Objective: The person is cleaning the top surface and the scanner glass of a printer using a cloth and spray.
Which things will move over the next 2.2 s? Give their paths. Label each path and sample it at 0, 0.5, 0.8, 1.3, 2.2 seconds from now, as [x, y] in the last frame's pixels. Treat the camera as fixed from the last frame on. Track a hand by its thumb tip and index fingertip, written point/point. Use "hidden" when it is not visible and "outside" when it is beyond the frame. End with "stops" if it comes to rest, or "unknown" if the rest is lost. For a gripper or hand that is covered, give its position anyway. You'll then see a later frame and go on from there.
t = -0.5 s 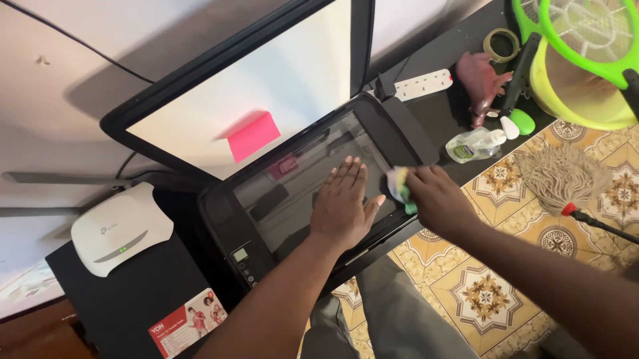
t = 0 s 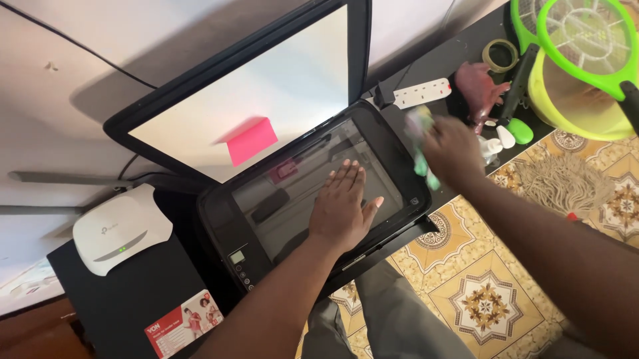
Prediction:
green and yellow cleaning cloth: [420, 143] [379, 153] [414, 194] [421, 217] [334, 268]
left hand: [380, 197]/[359, 167] [384, 190]/[364, 161] [379, 197]/[359, 168] [341, 236]/[321, 208] [278, 294]/[258, 262]
right hand: [427, 133]/[429, 134] [382, 147]/[386, 145] [413, 195]/[420, 191] [435, 217]/[439, 214] [352, 258]/[354, 256]

